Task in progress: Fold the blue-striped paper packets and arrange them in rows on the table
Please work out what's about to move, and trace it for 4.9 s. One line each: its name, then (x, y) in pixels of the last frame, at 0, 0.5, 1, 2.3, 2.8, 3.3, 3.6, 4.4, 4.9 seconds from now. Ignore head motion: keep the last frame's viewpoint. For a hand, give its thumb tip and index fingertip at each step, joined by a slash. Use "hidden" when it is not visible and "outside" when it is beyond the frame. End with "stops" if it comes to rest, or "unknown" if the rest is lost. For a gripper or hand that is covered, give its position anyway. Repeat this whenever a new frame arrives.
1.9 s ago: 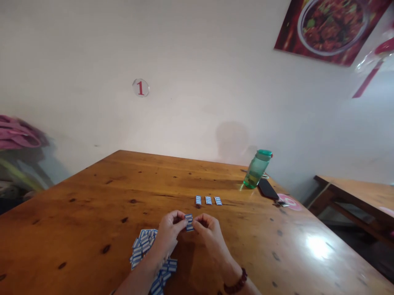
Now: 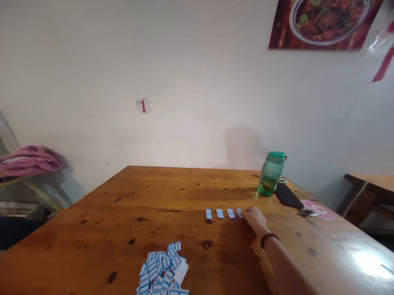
blue-striped paper packet stack: hidden hidden hidden hidden (161, 246) (172, 226) (180, 226) (184, 239) (182, 236)
right hand: (243, 213)/(243, 216) (243, 214)/(242, 216) (227, 234)/(223, 238) (179, 263)/(163, 262) (181, 267)/(168, 273) (172, 230)/(173, 233) (184, 222)/(186, 229) (187, 235)/(189, 241) (194, 227)/(197, 233)

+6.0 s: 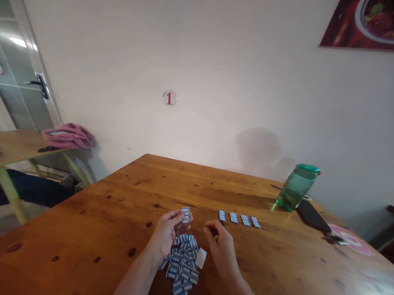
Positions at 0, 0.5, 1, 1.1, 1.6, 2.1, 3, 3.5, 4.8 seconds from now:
blue-striped paper packet stack: (185, 215) (167, 203) (168, 203) (172, 205) (208, 220) (212, 228) (210, 226) (175, 202) (206, 225)
left hand: (188, 215)/(187, 212) (166, 207)/(166, 202) (167, 206)/(167, 202) (171, 207)/(170, 203) (210, 218)/(208, 218) (215, 229)/(213, 227) (212, 226)/(212, 224) (175, 204)/(172, 203) (209, 224)/(210, 223)
right hand: (204, 227)/(203, 230) (178, 235)/(176, 236) (180, 234)/(176, 238) (189, 230)/(187, 234) (224, 224)/(224, 227) (218, 227)/(220, 234) (216, 228)/(218, 234) (192, 237)/(184, 238) (218, 224)/(219, 231)

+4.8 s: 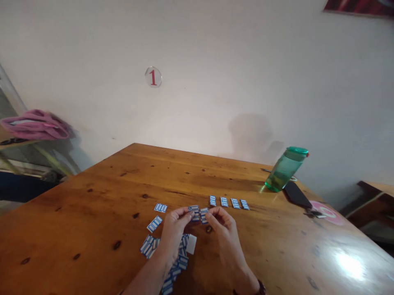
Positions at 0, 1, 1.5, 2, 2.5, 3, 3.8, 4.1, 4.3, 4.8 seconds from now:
blue-striped paper packet stack: (195, 213) (200, 217) (201, 217) (201, 217) (201, 217) (201, 216) (181, 199) (167, 189) (165, 193) (163, 194)
left hand: (198, 212)/(199, 211) (203, 218)/(202, 219) (201, 213)/(201, 217) (200, 213)/(202, 213) (200, 212)/(202, 213) (202, 214)/(203, 214) (183, 199)/(177, 200) (168, 191)/(162, 191) (165, 193)/(159, 194) (164, 195)/(159, 195)
right hand: (207, 211)/(208, 218) (203, 214)/(204, 220) (205, 214)/(206, 219) (205, 213)/(207, 220) (204, 213)/(205, 220) (204, 213)/(204, 220) (198, 217)/(193, 219) (194, 240)/(182, 240) (188, 228)/(184, 231) (181, 226)/(177, 221)

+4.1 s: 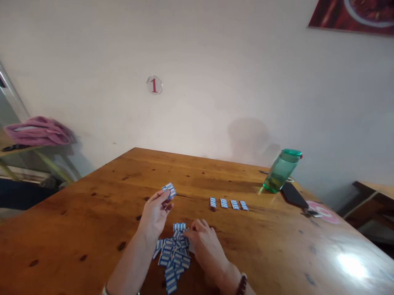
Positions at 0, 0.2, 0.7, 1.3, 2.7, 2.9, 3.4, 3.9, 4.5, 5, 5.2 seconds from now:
blue-striped paper packet stack: (169, 191) (167, 195) (166, 196) (194, 212) (206, 221) (206, 221) (206, 222) (207, 219) (205, 219) (200, 223) (200, 223)
left hand: (170, 192)/(165, 193) (167, 195)/(162, 196) (166, 197)/(162, 197) (197, 210)/(195, 209) (209, 221)/(210, 221) (208, 219)/(206, 221) (210, 222)/(207, 223) (213, 224)/(215, 221) (210, 222)/(206, 214) (193, 224)/(196, 210) (192, 231)/(194, 215)
right hand: (196, 241)/(184, 241) (189, 229)/(186, 232) (182, 227)/(178, 222) (210, 216)/(209, 222) (211, 217)/(212, 222) (211, 217)/(211, 223) (210, 218)/(211, 224) (208, 220)/(210, 224) (208, 218)/(204, 225) (207, 223)/(204, 229) (207, 223)/(204, 228)

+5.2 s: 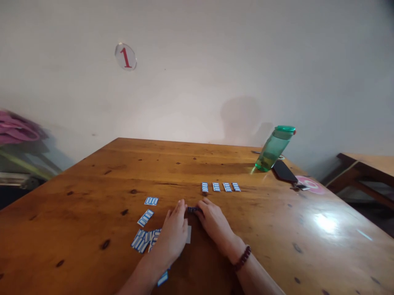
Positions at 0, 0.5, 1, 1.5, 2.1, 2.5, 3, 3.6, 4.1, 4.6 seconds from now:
left hand: (183, 219)/(185, 202) (189, 226)/(189, 204) (196, 208)/(193, 206) (188, 204)/(186, 207) (188, 205)/(187, 207) (193, 209)/(191, 211) (193, 209)/(192, 211) stops
right hand: (198, 209)/(196, 213) (198, 209)/(195, 213) (193, 204)/(196, 210) (192, 207)/(191, 214) (196, 204)/(190, 212) (194, 208)/(193, 214) (195, 208)/(196, 213) (201, 201)/(203, 208) (198, 204)/(201, 209) (195, 205)/(195, 206)

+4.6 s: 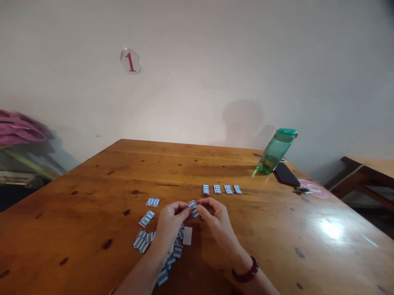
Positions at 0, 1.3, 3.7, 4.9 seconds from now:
blue-striped paper packet stack: (193, 208) (196, 206) (206, 201) (206, 201)
blue-striped paper packet: (153, 202) (153, 202) (153, 202) (141, 198)
left hand: (194, 208)/(193, 210) (195, 209)/(195, 208) (147, 198)/(156, 192) (143, 199)/(139, 196)

